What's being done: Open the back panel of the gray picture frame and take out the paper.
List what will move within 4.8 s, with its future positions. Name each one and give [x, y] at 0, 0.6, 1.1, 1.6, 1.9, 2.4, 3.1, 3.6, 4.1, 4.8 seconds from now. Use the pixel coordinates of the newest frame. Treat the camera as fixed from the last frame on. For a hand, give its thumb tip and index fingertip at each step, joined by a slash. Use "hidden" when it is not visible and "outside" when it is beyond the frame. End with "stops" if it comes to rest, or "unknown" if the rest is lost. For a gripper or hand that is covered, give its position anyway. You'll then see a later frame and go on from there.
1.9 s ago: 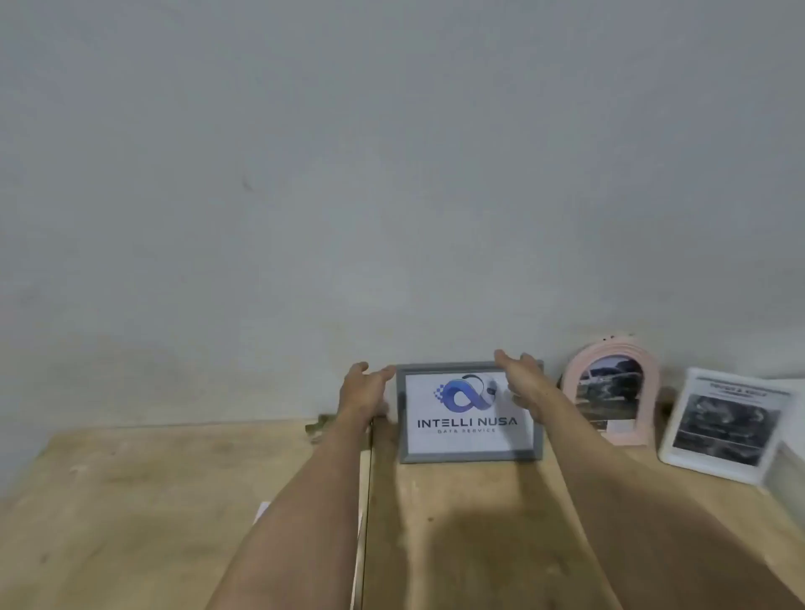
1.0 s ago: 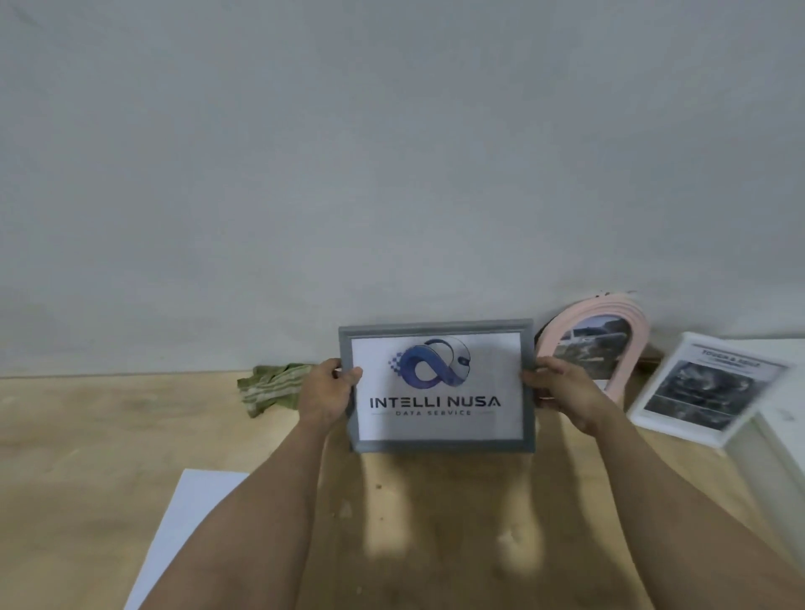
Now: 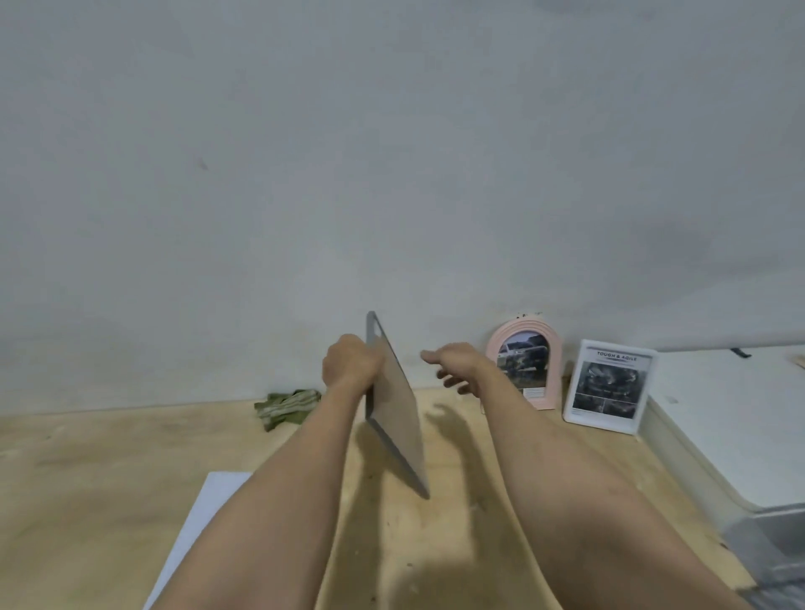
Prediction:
gray picture frame: [391, 402] [432, 487] [424, 547] stops
brown backing board: [400, 413] [433, 485] [426, 540] [425, 542] [426, 543] [429, 534] [591, 503] [599, 529] [608, 527] [608, 527]
left hand: [375, 349]/[366, 359] [342, 496]/[347, 499] [337, 540]/[343, 549] [373, 495]/[358, 499] [381, 471]/[350, 490] [372, 458]/[367, 486] [498, 490]/[507, 477] [522, 499]/[529, 500] [411, 501]/[415, 505] [372, 529]/[366, 546]
right hand: [422, 352]/[432, 364] [507, 475]/[505, 479] [514, 530]/[516, 542] [482, 586]/[502, 515] [484, 601]/[506, 528] [491, 574]/[510, 521] [684, 494]/[663, 482] [680, 519]/[672, 513] [521, 507]/[522, 515] [504, 537]/[506, 537]

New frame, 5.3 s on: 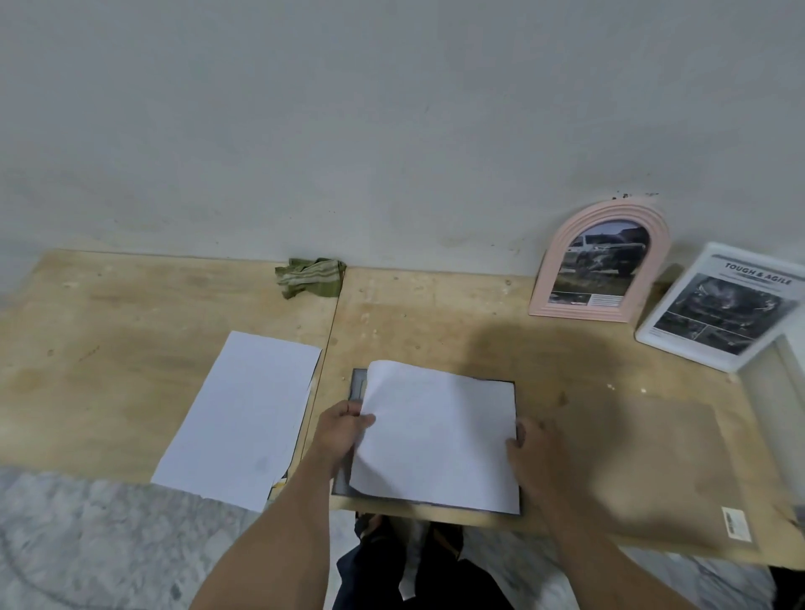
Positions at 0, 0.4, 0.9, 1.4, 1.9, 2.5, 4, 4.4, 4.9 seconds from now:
white paper with blue logo: [436, 438] [411, 403] [223, 359] [126, 382] stops
paper with dark logo print and white back: [241, 418] [241, 418] [241, 418] [241, 418] [241, 418] [248, 415] [433, 441] [433, 435] [431, 434]
left hand: [371, 423]/[369, 419] [338, 407]/[343, 402] [146, 420]/[144, 412] [66, 464]/[61, 461] [119, 467]/[113, 480] [166, 487]/[159, 498] [347, 406]/[358, 401] [347, 399]/[355, 394] [363, 391]/[368, 380]
right hand: [512, 440]/[514, 435] [479, 399]/[477, 403] [281, 315]/[292, 319] [152, 318]/[170, 320] [223, 322]/[233, 316] [266, 348]/[272, 345] [512, 439]/[519, 439] [514, 436]/[521, 434] [521, 430]/[526, 430]

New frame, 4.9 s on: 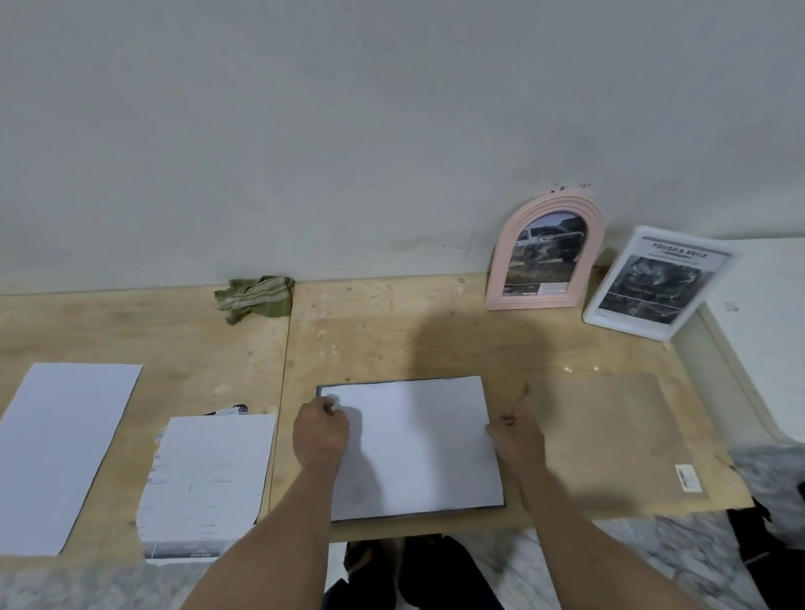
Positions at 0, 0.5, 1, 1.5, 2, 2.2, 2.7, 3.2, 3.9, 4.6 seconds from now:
gray picture frame: [405, 448] [405, 448] [405, 448] [405, 448] [405, 448] [405, 448] [410, 447] [397, 432] [401, 421] [423, 411]
brown backing board: [604, 441] [598, 444] [608, 435] [440, 412] [405, 453] [403, 449] [409, 447] [396, 432] [400, 421] [423, 412]
left hand: [331, 414]/[334, 401] [520, 427]/[522, 433] [526, 404]/[514, 419] [349, 418]/[351, 420] [310, 463]/[312, 456] [314, 455]/[317, 453] [315, 466]/[318, 455] [311, 434]/[315, 444] [327, 479]/[328, 458] [385, 466]/[336, 435]
right hand: [495, 428]/[500, 427] [635, 439]/[636, 430] [705, 440]/[696, 452] [532, 420]/[530, 423] [497, 454]/[493, 460] [497, 451]/[490, 454] [489, 437]/[488, 440] [467, 444]/[468, 433] [463, 460]/[472, 426] [473, 462]/[514, 433]

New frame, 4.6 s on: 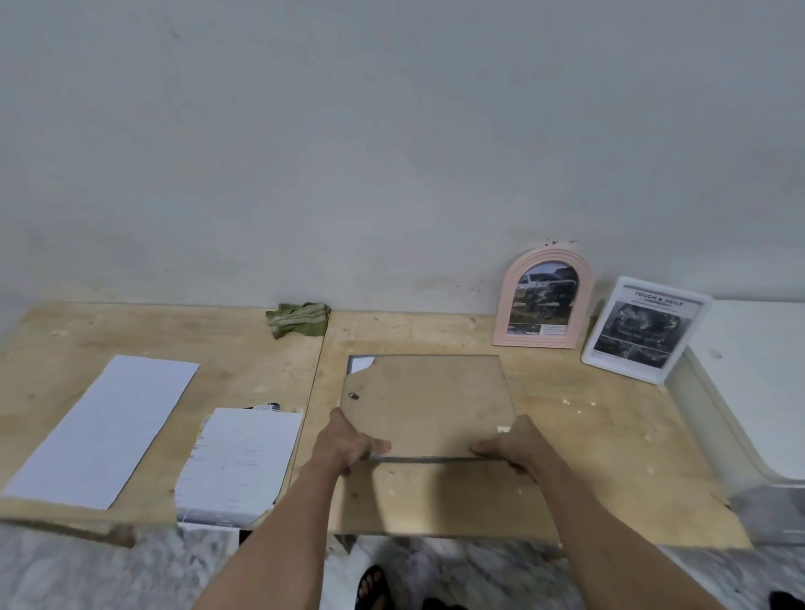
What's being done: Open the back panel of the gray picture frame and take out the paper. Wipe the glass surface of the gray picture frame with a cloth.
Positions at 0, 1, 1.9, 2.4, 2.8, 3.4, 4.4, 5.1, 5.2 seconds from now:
gray picture frame: [428, 407] [434, 345] [231, 361] [204, 410] [213, 401] [206, 364] [228, 383] [215, 356] [189, 346]
brown backing board: [428, 406] [436, 345] hidden hidden hidden hidden hidden hidden hidden
paper with dark logo print and white back: hidden hidden [228, 361] [202, 409] [213, 400] [203, 363] [222, 384] [209, 356] [183, 347]
green striped cloth: [298, 319] [298, 319] [298, 319] [298, 319] [284, 315] [246, 334] [150, 368] [119, 334] [91, 377]
left hand: [392, 445]/[353, 423] [395, 346]/[361, 353] [121, 385]/[138, 380] [104, 432]/[117, 425] [126, 415]/[135, 414] [114, 380]/[125, 371] [109, 399]/[124, 380] [84, 392]/[100, 373] [72, 407]/[81, 384]
right hand: [467, 448]/[506, 435] [503, 307]/[497, 327] [329, 313]/[326, 336] [292, 317]/[305, 317] [295, 326]/[290, 315] [264, 346]/[238, 332] [113, 390]/[103, 365] [86, 363]/[62, 352] [62, 410]/[41, 408]

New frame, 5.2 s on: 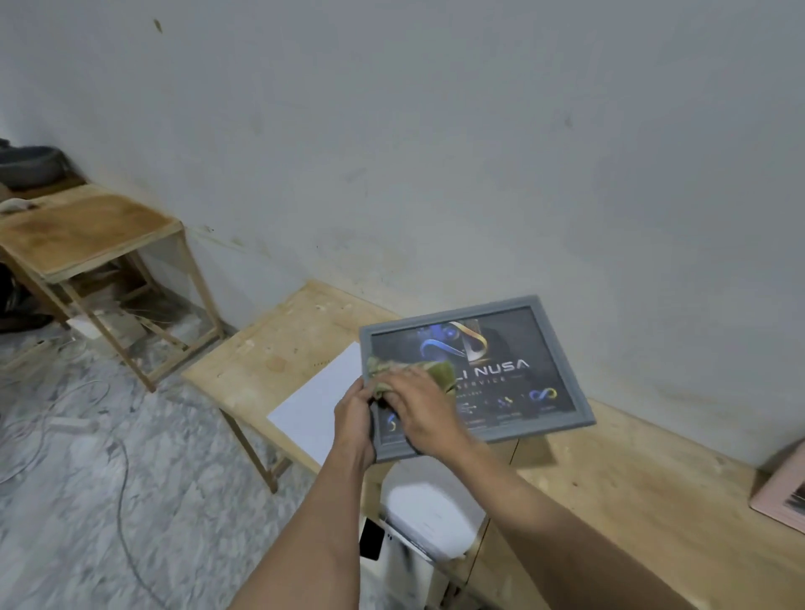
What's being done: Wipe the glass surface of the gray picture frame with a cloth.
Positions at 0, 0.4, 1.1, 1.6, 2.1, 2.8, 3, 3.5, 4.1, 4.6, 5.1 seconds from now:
gray picture frame: [470, 377] [446, 397] [479, 425] [466, 405] [490, 404] [462, 424] [486, 429] [458, 421] [464, 447] [500, 429] [466, 414]
paper with dark logo print and white back: [470, 377] [446, 397] [479, 425] [466, 409] [490, 404] [462, 424] [482, 429] [458, 421] [464, 447] [500, 429] [466, 414]
green striped cloth: [413, 377] [421, 448] [432, 360] [442, 364] [469, 354] [464, 472] [485, 403] [418, 489] [416, 464] [432, 415] [431, 475]
left hand: [381, 392]/[389, 375] [361, 408]/[367, 398] [388, 394]/[400, 382] [377, 390]/[387, 378] [396, 386]/[407, 374] [383, 406]/[392, 398] [391, 412]/[403, 403] [369, 407]/[381, 396] [374, 434]/[387, 429] [381, 394]/[413, 410] [375, 389]/[387, 393]
right hand: [388, 395]/[373, 386] [406, 446]/[413, 464] [408, 375]/[395, 361] [457, 318]/[449, 312] [448, 368]/[435, 325] [466, 480]/[451, 448] [487, 384]/[478, 354] [391, 480]/[373, 465] [389, 477]/[372, 468] [393, 412]/[383, 414] [404, 487]/[391, 472]

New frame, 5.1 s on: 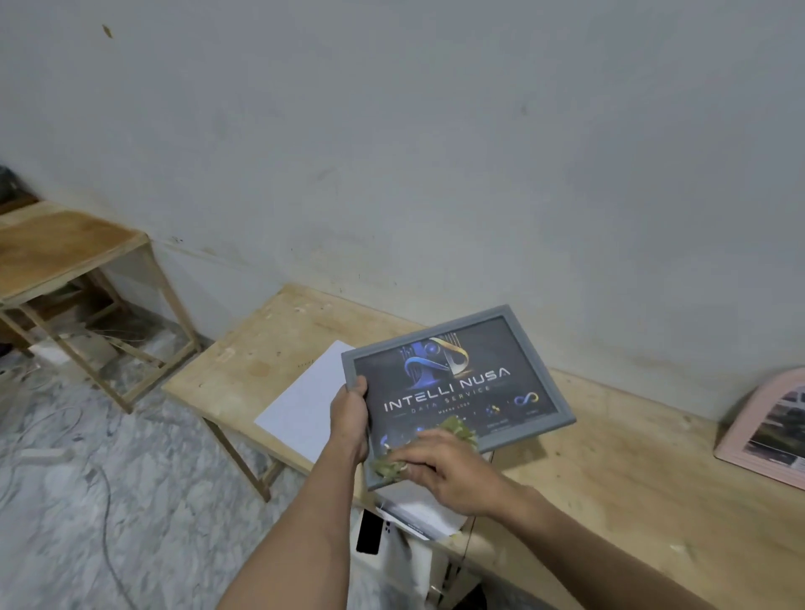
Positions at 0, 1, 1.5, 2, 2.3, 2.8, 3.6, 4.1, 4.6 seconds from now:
gray picture frame: [450, 394] [403, 426] [469, 415] [442, 396] [445, 364] [451, 359] [395, 368] [437, 357] [589, 349]
paper with dark logo print and white back: [450, 394] [403, 426] [469, 415] [442, 396] [445, 364] [451, 359] [395, 368] [437, 357] [589, 349]
green striped cloth: [421, 450] [506, 461] [415, 366] [446, 410] [495, 314] [424, 397] [481, 347] hidden hidden
left hand: [361, 378]/[373, 382] [326, 388]/[338, 396] [376, 365]/[397, 385] [351, 356]/[377, 378] [353, 329]/[374, 356] [378, 328]/[393, 351] [335, 344]/[345, 371] [366, 331]/[382, 352] [512, 322]/[520, 314]
right hand: [396, 465]/[383, 453] [495, 431]/[483, 438] [401, 358]/[392, 350] [436, 386]/[425, 383] [486, 318]/[475, 313] [419, 383]/[414, 393] [467, 346]/[464, 343] [505, 333]/[501, 331] [689, 367]/[682, 363]

